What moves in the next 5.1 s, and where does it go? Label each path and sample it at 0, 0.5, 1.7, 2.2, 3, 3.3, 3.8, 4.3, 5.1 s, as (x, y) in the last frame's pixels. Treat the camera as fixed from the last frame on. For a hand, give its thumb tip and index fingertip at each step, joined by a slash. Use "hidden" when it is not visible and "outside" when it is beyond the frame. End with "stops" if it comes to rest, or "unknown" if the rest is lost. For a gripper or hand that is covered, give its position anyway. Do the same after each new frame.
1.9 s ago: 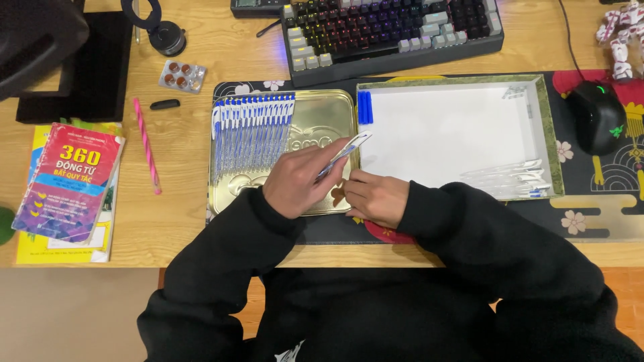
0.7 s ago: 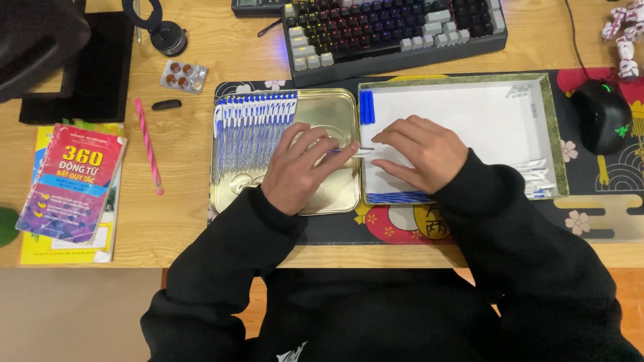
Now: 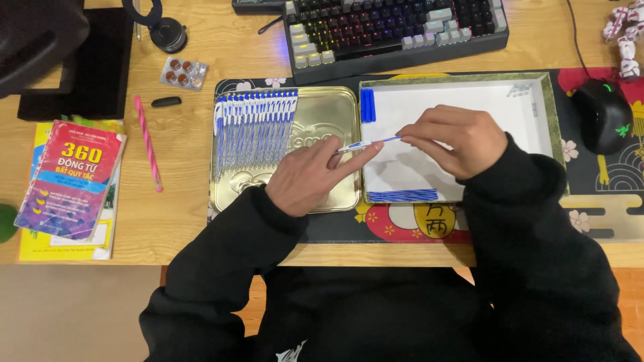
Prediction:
clear and white pen barrel: (347, 150) (343, 152) hidden hidden hidden (354, 161) (356, 168) (354, 170) hidden
thin blue ink refill: (377, 143) (421, 124) (384, 199) (382, 200) (400, 198) hidden hidden hidden hidden
left hand: (335, 154)/(375, 142) (320, 153)/(364, 146) (336, 160)/(364, 142) (338, 160)/(365, 142) (340, 161)/(365, 143) (346, 165)/(361, 152) (357, 165)/(370, 167) (356, 166)/(368, 168) (348, 163)/(371, 165)
right hand: (405, 135)/(400, 133) (459, 129)/(453, 117) (385, 197)/(384, 193) (382, 201)/(375, 195) (379, 212)/(367, 199) (376, 195)/(368, 186) (373, 176)/(381, 172) (391, 166)/(387, 162) (531, 86)/(533, 87)

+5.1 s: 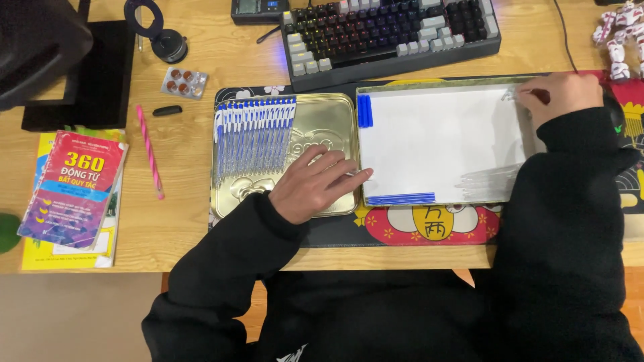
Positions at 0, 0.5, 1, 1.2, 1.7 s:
left hand: (344, 167)/(366, 169) (342, 166)/(366, 166) (351, 180)/(378, 171) (359, 193)/(378, 175) (369, 198)/(391, 181)
right hand: (522, 89)/(525, 90) (525, 84)/(527, 82) (403, 197)/(396, 169) (377, 203)/(367, 192) (400, 190)/(399, 189)

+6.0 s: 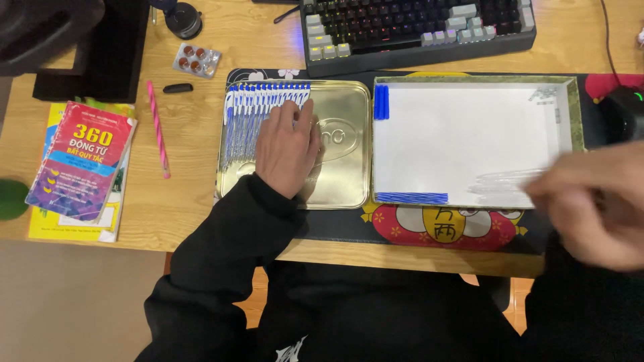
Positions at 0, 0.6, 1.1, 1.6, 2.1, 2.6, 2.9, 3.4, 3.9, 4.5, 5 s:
clear and white pen barrel: hidden (312, 113) (308, 111) (340, 105) (378, 137) (379, 138) (378, 138) (382, 138) (388, 158) (386, 163) (371, 152)
blue pen clicker plunger: hidden (323, 93) (319, 91) (359, 79) (405, 112) (406, 110) (402, 109) (400, 111) (419, 142) (421, 148) (454, 99)
left hand: (312, 124)/(310, 103) (307, 132)/(303, 127) (303, 132)/(299, 129) (323, 139)/(337, 96) (361, 158)/(384, 118) (365, 157)/(384, 119) (366, 158)/(384, 119) (369, 165)/(385, 127) (368, 172)/(394, 144) (364, 179)/(393, 154) (353, 161)/(372, 143)
right hand: (553, 195)/(521, 189) (424, 148)/(410, 154) (420, 156)/(407, 158) (410, 160)/(392, 163) (391, 180)/(376, 180) (392, 175)/(377, 177) (391, 178)/(376, 180) (381, 182)/(372, 186) (423, 128)/(418, 155) (424, 131)/(432, 164) (474, 92)/(466, 99)

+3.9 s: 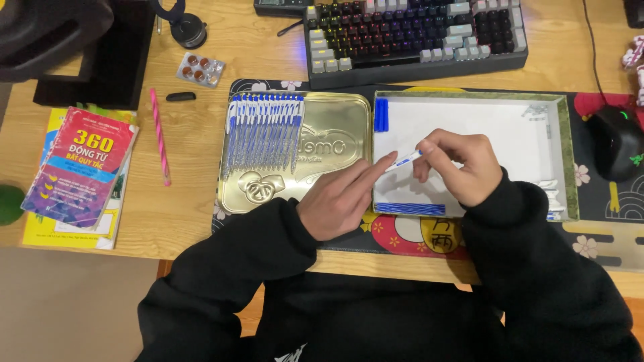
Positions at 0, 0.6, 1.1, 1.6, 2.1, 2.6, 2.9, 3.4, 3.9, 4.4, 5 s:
clear and white pen barrel: (387, 169) (386, 174) (371, 162) (369, 158) (366, 159) (363, 155) (359, 150) stops
blue pen clicker plunger: (419, 154) (421, 160) (452, 113) (411, 130) (389, 131) (390, 135) (389, 135) (389, 111) stops
left hand: (368, 183)/(395, 156) (365, 189)/(393, 165) (354, 171)/(372, 154) (349, 166)/(372, 147) (348, 167)/(373, 145) (346, 163)/(370, 140) (342, 160)/(364, 134) (345, 159)/(366, 133) stops
right hand: (422, 140)/(416, 166) (423, 143)/(431, 175) (470, 107)/(463, 113) (413, 135)/(413, 123) (400, 149)/(402, 143) (395, 158)/(396, 155) (389, 161)/(391, 157) (396, 155)/(389, 141) (392, 157)/(391, 129) stops

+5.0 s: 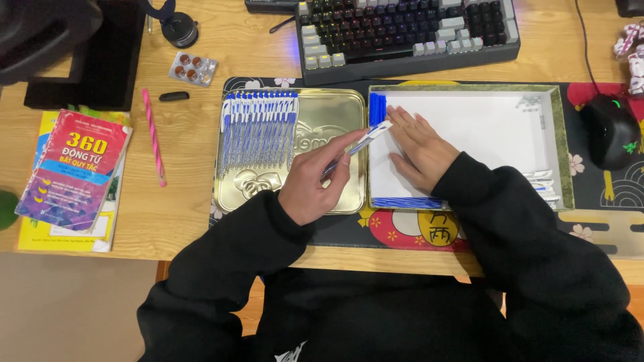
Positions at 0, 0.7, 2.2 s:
clear and white pen barrel: (358, 145) (372, 159) hidden
left hand: (346, 156)/(366, 131) (356, 161)/(372, 155) (342, 170)/(384, 166)
right hand: (388, 154)/(387, 122) (406, 164)/(396, 151) (465, 150)/(457, 145)

